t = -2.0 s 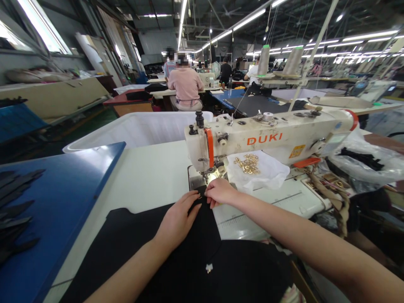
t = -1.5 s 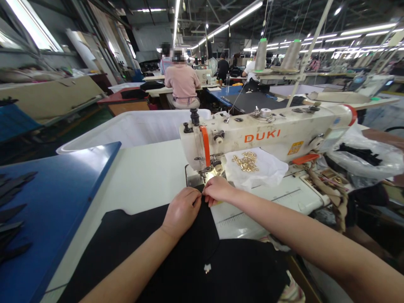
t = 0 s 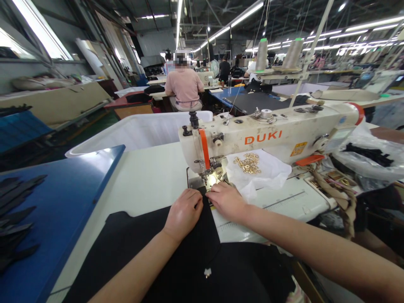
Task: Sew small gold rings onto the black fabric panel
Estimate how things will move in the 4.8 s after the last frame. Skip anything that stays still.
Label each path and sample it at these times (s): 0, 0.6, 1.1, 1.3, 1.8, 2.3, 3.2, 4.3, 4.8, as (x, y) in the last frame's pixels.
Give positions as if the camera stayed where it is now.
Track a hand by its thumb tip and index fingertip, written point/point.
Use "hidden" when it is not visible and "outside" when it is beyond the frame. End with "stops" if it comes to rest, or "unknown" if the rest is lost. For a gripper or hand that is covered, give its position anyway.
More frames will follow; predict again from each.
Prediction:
black fabric panel: (184, 263) (183, 263) (183, 264) (184, 263) (184, 261) (183, 257) (185, 251) (186, 256) (184, 257)
right hand: (210, 198)/(207, 199) (209, 201)/(210, 201) (215, 221)/(206, 219) (218, 227)/(210, 224) (210, 229)/(203, 224) (210, 227)/(203, 223) (209, 227)/(204, 222) (209, 213)/(208, 208) (209, 213)/(208, 207)

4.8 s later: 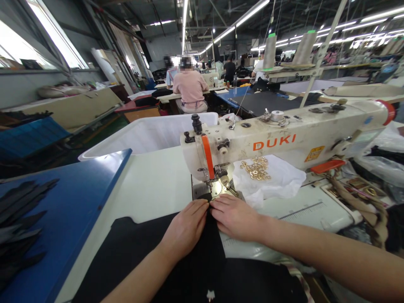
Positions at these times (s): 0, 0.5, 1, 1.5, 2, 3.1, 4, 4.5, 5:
black fabric panel: (188, 274) (191, 260) (192, 244) (194, 242) (193, 241) (191, 246) (191, 242) stops
left hand: (205, 215)/(211, 206) (206, 208)/(212, 200) (208, 199)/(212, 192) (207, 198)/(212, 190) stops
right hand: (215, 224)/(214, 217) (215, 215)/(216, 215) (215, 207)/(216, 208) (216, 204)/(217, 207) (216, 204)/(217, 206) (216, 209)/(213, 206) (215, 207)/(214, 206) stops

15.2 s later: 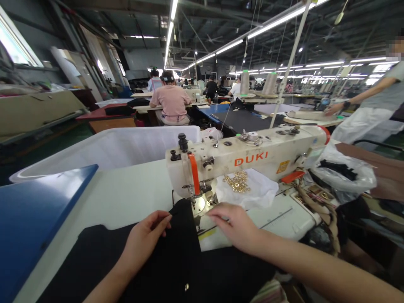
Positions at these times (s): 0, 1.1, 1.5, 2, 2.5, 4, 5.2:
small gold ring: hidden hidden (231, 183) (196, 223) (184, 223) (178, 230) (181, 226)
short black fabric strip: (203, 215) (171, 213) (172, 215) (174, 222) (178, 224) (175, 234) (179, 227)
left hand: (172, 216)/(171, 219) (172, 218)/(169, 221) (171, 219)/(171, 220) (171, 229)/(175, 224) (175, 230)/(178, 226) (178, 233)/(177, 230) (180, 233)/(179, 226)
right hand: (211, 215)/(204, 214) (226, 179)/(223, 183) (230, 183)/(228, 186) (198, 227)/(200, 220) (184, 223)/(186, 221) (177, 230)/(182, 227) (182, 231)/(184, 231)

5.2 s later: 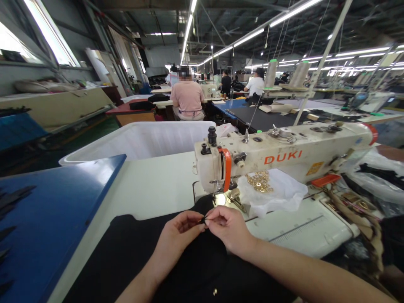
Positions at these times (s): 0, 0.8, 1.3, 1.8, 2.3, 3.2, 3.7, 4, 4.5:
black fabric panel: (189, 270) (189, 270) (190, 276) (192, 297) (193, 296) (194, 294) (195, 292) stops
small gold ring: (215, 292) (215, 292) (217, 294) outside outside outside stops
small gold ring: (205, 219) (205, 222) (210, 221) (214, 224) hidden hidden hidden hidden hidden
short black fabric strip: (203, 220) (205, 225) (207, 220) (217, 219) (212, 213) (216, 212) (215, 215) (215, 215) hidden
left hand: (205, 226)/(202, 219) (205, 225)/(203, 224) (202, 216)/(204, 214) (204, 230)/(208, 212) (206, 224)/(209, 214) (211, 217)/(213, 221) stops
right hand: (206, 224)/(208, 224) (208, 224)/(206, 221) (211, 224)/(208, 227) (220, 223)/(220, 227) (214, 215)/(213, 220) (219, 211)/(216, 215) (220, 222)/(219, 221) (219, 223)/(219, 222) (226, 248)/(217, 244)

